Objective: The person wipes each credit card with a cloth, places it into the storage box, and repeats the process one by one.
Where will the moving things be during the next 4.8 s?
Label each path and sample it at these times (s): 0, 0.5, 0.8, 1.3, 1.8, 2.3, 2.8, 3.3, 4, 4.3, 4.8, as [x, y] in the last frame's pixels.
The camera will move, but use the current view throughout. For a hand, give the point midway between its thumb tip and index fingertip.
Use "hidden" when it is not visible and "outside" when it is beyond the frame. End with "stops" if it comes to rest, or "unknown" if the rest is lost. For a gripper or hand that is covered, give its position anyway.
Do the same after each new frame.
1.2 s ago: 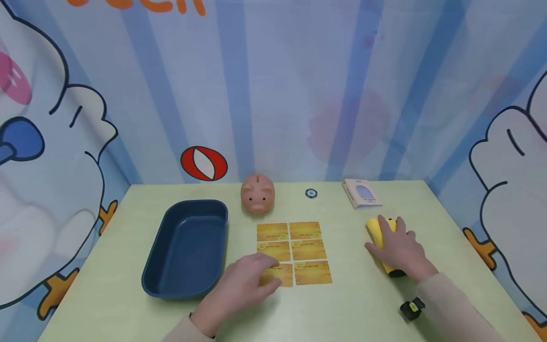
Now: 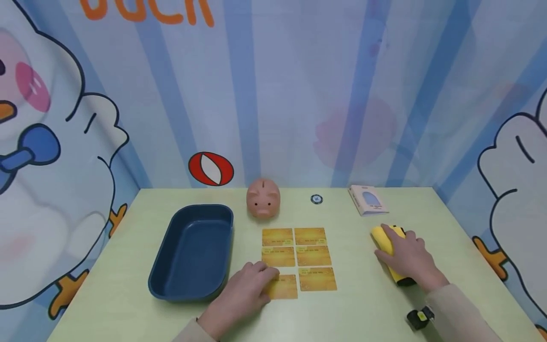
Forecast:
yellow cloth with black trim: [392, 254] [393, 254] [393, 254] [393, 254] [392, 253] [382, 243] [352, 232] [313, 234] [300, 235] stops
gold credit card: [279, 287] [280, 287] [281, 290] [280, 289] [279, 289] [278, 268] [290, 247] [293, 240] hidden hidden hidden
left hand: [272, 278] [274, 279] [274, 278] [273, 278] [272, 276] [270, 253] [282, 239] [291, 230] [289, 223] stops
right hand: [370, 233] [371, 233] [371, 234] [372, 233] [371, 231] [361, 222] [331, 213] [297, 226] [283, 231] stops

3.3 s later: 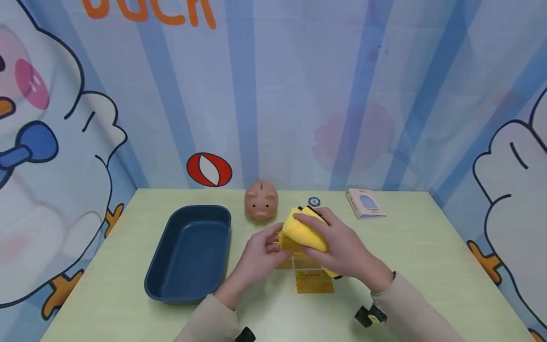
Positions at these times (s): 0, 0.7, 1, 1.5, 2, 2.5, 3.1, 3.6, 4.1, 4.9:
yellow cloth with black trim: [311, 236] [298, 237] [298, 237] [300, 236] [310, 227] [321, 223] [330, 218] stops
gold credit card: [291, 242] hidden hidden hidden [284, 228] [285, 228] [284, 226] [284, 227] stops
left hand: [288, 231] [287, 225] [286, 224] [285, 225] [279, 222] [276, 222] [276, 224] [276, 225] [276, 228] [280, 231]
right hand: [295, 227] [281, 232] [281, 231] [284, 231] [294, 224] [304, 219] [313, 210] [313, 213] [314, 212] [309, 214]

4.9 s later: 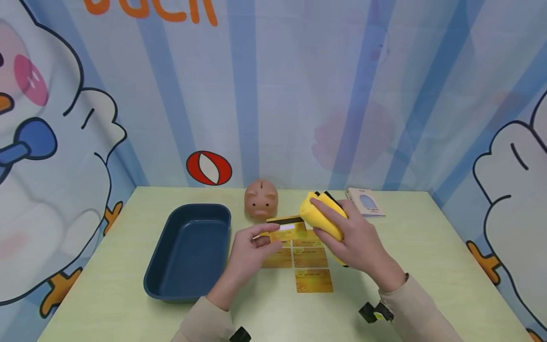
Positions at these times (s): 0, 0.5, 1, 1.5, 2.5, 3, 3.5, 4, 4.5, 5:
yellow cloth with black trim: [327, 219] [299, 228] [292, 231] [293, 217] [305, 213] [312, 210] [320, 209] stops
gold credit card: [287, 229] [272, 234] hidden hidden [274, 206] [244, 194] [195, 210] [202, 229] [206, 232] [211, 235]
left hand: [280, 230] [281, 223] [280, 221] [278, 207] [262, 200] [233, 192] [193, 201] [199, 219] [201, 219] [203, 220]
right hand: [310, 213] [284, 226] [277, 228] [280, 215] [294, 210] [299, 207] [305, 207] [304, 209] [306, 209] [309, 207]

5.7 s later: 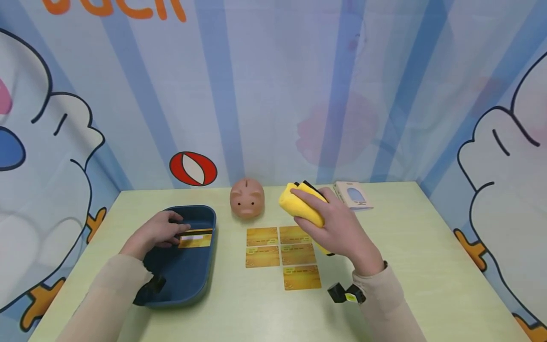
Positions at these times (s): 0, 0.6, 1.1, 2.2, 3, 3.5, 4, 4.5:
gold credit card: [262, 256] [262, 256] [262, 256] [263, 257] [262, 260] [264, 262] [261, 261] [260, 237]
left hand: [191, 218] [245, 220] [271, 247] [255, 255] [256, 254] [257, 255] [253, 247] [254, 224]

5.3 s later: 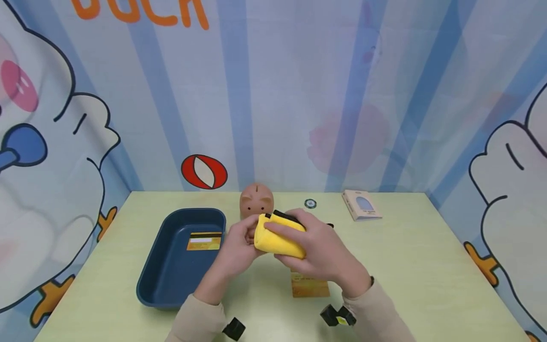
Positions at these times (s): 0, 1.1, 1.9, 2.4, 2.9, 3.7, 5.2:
yellow cloth with black trim: [286, 237] [291, 228] [309, 221] [315, 216] [314, 216] [295, 227] [303, 225]
gold credit card: hidden [263, 224] [269, 222] [270, 225] [274, 225] [268, 230] [266, 224]
left hand: [273, 227] [268, 215] [261, 214] [262, 220] [265, 222] [272, 223] [259, 217]
right hand: [271, 236] [277, 226] [294, 219] [300, 213] [299, 213] [282, 226] [287, 227]

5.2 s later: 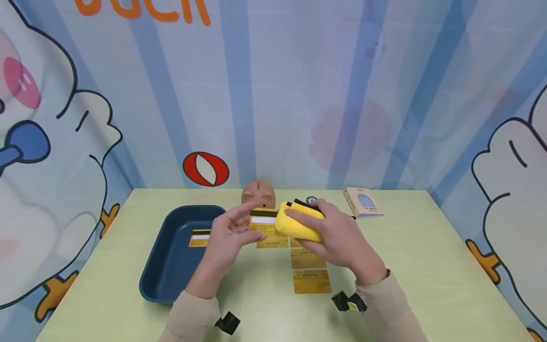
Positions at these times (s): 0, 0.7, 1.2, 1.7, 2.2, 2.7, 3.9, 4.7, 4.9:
yellow cloth with black trim: [305, 222] [311, 220] [314, 218] [317, 217] stops
gold credit card: [268, 221] [256, 220] [204, 212] [201, 227] [207, 234] stops
left hand: [260, 214] [247, 211] [203, 203] [201, 219] [206, 225] [205, 225] [273, 233] stops
right hand: [289, 224] [295, 219] [299, 219] [302, 218] stops

